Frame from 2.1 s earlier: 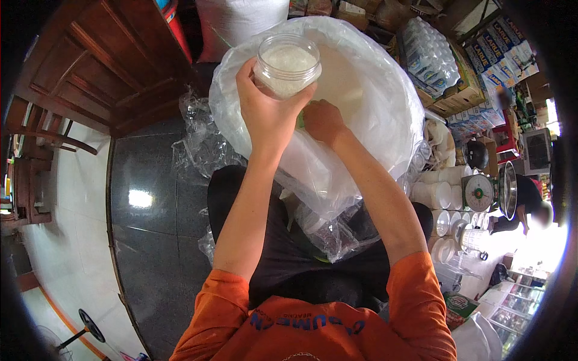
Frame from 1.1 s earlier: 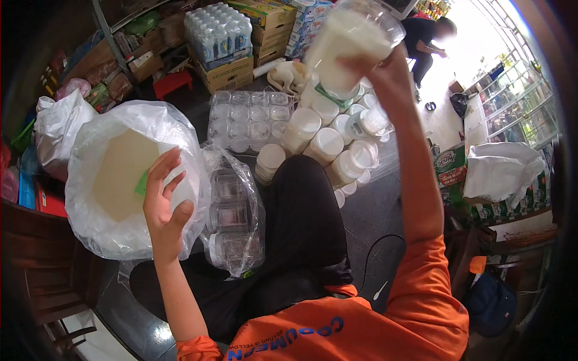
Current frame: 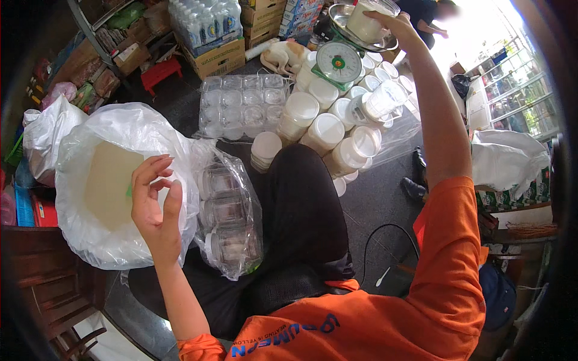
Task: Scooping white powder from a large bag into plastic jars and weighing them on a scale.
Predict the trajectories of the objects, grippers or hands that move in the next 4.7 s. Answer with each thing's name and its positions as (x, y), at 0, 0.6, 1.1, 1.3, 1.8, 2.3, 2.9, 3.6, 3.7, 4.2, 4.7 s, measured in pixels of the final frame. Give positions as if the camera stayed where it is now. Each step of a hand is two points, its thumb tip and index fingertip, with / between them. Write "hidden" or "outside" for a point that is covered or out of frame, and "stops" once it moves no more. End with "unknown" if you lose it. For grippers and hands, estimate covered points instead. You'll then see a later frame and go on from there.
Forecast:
green plastic cup: (130, 189) (130, 189) (147, 182) (151, 176) (107, 174) (217, 27) (414, 6) (406, 4) (408, 4) (400, 1) outside
left hand: (180, 183)/(169, 159) (193, 178)/(174, 169) (201, 181)/(179, 169) (199, 175)/(177, 170) (172, 173)/(160, 166) (139, 182)/(137, 160) (104, 172)/(123, 142) (108, 169)/(123, 144) (110, 168)/(124, 144) (120, 164)/(126, 146) (122, 164)/(127, 147)
right hand: (371, 16)/(396, 19) (153, 177)/(143, 169) (151, 184)/(153, 175) (145, 168)/(150, 164) (116, 160)/(127, 168) (280, 7)/(281, 25) (439, 12)/(433, 3) outside/(420, 1) stops

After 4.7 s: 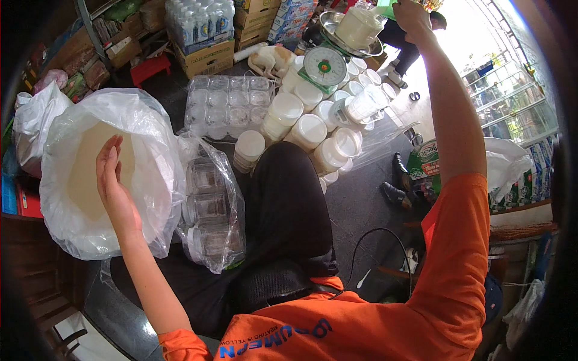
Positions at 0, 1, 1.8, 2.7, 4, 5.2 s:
green plastic cup: (387, 8) (417, 10) (115, 147) (117, 173) stops
white jar lid: (348, 142) (348, 142) (348, 142) (348, 142) (348, 134) (380, 5)
left hand: (109, 150)/(115, 136) (106, 156)/(111, 141) (64, 226)/(61, 210) (104, 213)/(103, 198) (332, 172)/(313, 127) (266, 172)/(259, 141)
right hand: (399, 10)/(402, 11) (417, 3)/(421, 10) (113, 156)/(116, 144) (279, 156)/(271, 135) (341, 153)/(370, 90) (366, 10)/outside

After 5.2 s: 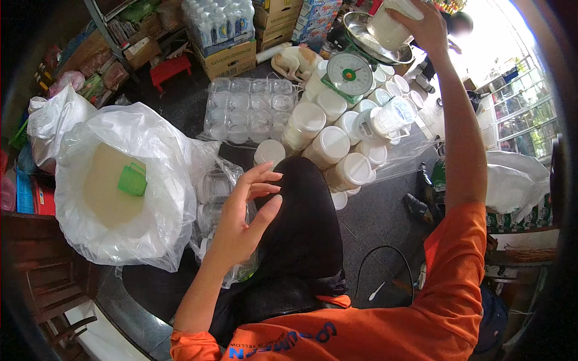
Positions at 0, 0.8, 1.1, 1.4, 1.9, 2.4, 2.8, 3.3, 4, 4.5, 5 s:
clear plastic jar: (393, 24) (303, 184) (303, 177) (315, 179) (317, 177) (310, 182) (335, 204) (345, 216) (358, 182) (359, 182) hidden
white jar lid: (406, 6) (303, 179) (306, 169) (317, 176) (322, 171) (319, 180) (354, 199) (352, 212) (364, 178) (365, 179) hidden
left hand: (277, 201)/(271, 164) (319, 208)/(286, 148) (318, 202)/(289, 142) (319, 207)/(297, 142) (320, 210)/(302, 144) (317, 212)/(299, 148) (336, 236)/(327, 162) (304, 218)/(303, 182) unknown
right hand: (391, 12)/outside (291, 204)/(286, 156) (304, 204)/(325, 162) (322, 203)/(333, 139) (317, 199)/(308, 126) (315, 207)/(309, 147) (343, 224)/(352, 173) (345, 225)/(358, 199) (357, 189)/(370, 166) (354, 188)/(373, 167) (398, 173)/(393, 171)

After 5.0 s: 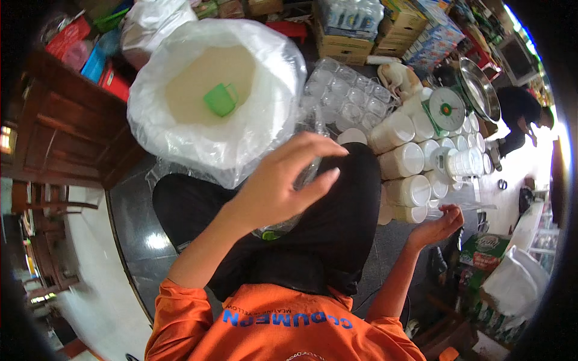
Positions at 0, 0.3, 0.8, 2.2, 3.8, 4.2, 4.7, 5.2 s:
green plastic cup: (219, 100) (219, 100) (219, 100) (219, 100) (233, 102) (245, 60) (233, 110) (231, 81)
clear plastic jar: hidden hidden hidden (286, 240) (179, 92) (168, 95) (168, 90) (169, 86)
white jar lid: hidden hidden hidden (382, 232) (433, 164) stops
left hand: (332, 176)/(339, 154) (225, 136)/(228, 120) (264, 171)/(270, 158) (262, 252)/(321, 208) (194, 97)/(158, 94) (164, 93)/(155, 101) (165, 88)/(151, 96) (180, 88)/(147, 93)
right hand: (453, 211)/(449, 208) (386, 153)/(387, 159) (275, 217)/(279, 184) (367, 278)/(387, 174) (228, 83)/(239, 91) (237, 81)/(238, 81) (224, 107)/(226, 110) (236, 79)/(236, 88)

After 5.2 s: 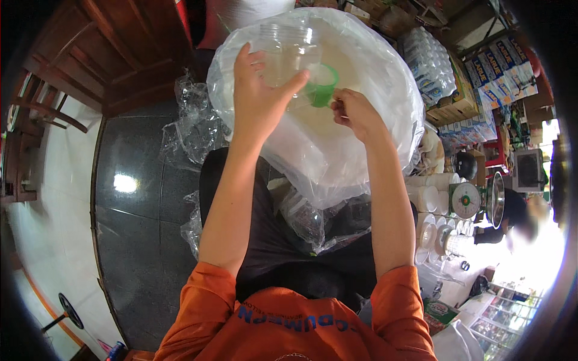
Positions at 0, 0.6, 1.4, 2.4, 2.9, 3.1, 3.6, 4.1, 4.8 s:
green plastic cup: (321, 85) (358, 59) (356, 38) (316, 81) (306, 93) (334, 74) (350, 59) (304, 36) (327, 61)
clear plastic jar: (287, 60) (317, 74) (306, 65) (273, 55) (276, 57) (280, 55) (310, 76) (289, 73) (276, 59)
left hand: (306, 73)/(249, 46) (314, 101)/(301, 50) (318, 93)/(279, 43) (301, 75)/(245, 44) (297, 77)/(241, 47) (301, 79)/(248, 44) (309, 104)/(290, 53) (309, 95)/(269, 52) (295, 81)/(245, 54)
right hand: (337, 91)/(332, 99) (375, 73)/(371, 84) (368, 71)/(373, 70) (292, 97)/(294, 95) (314, 97)/(310, 99) (349, 83)/(343, 88) (371, 71)/(365, 76) (330, 69)/(318, 56) (329, 80)/(333, 79)

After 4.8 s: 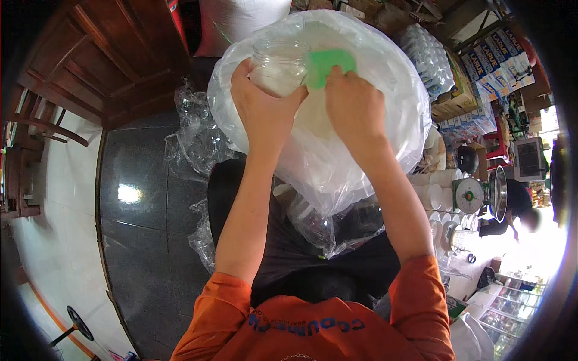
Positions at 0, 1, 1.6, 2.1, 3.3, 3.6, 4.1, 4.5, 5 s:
green plastic cup: (330, 67) (348, 84) (320, 61) (313, 35) (330, 103) (332, 118) stops
clear plastic jar: (279, 67) (291, 78) (299, 90) (295, 77) (345, 89) (475, 194) (509, 196) (502, 193) (497, 193)
left hand: (299, 89)/(247, 63) (303, 100)/(265, 60) (306, 114)/(281, 67) (315, 96)/(270, 57) (361, 129)/(305, 63) (414, 216)/(427, 155) (445, 251)/(453, 241) (445, 260)/(450, 254) (445, 258)/(449, 252)
right hand: (333, 87)/(337, 85) (367, 85)/(366, 92) (337, 93)/(331, 79) (340, 80)/(334, 65) (329, 130)/(387, 76) (470, 199)/(496, 175) (510, 194)/(520, 202) (507, 189)/(517, 195) (503, 188)/(520, 197)

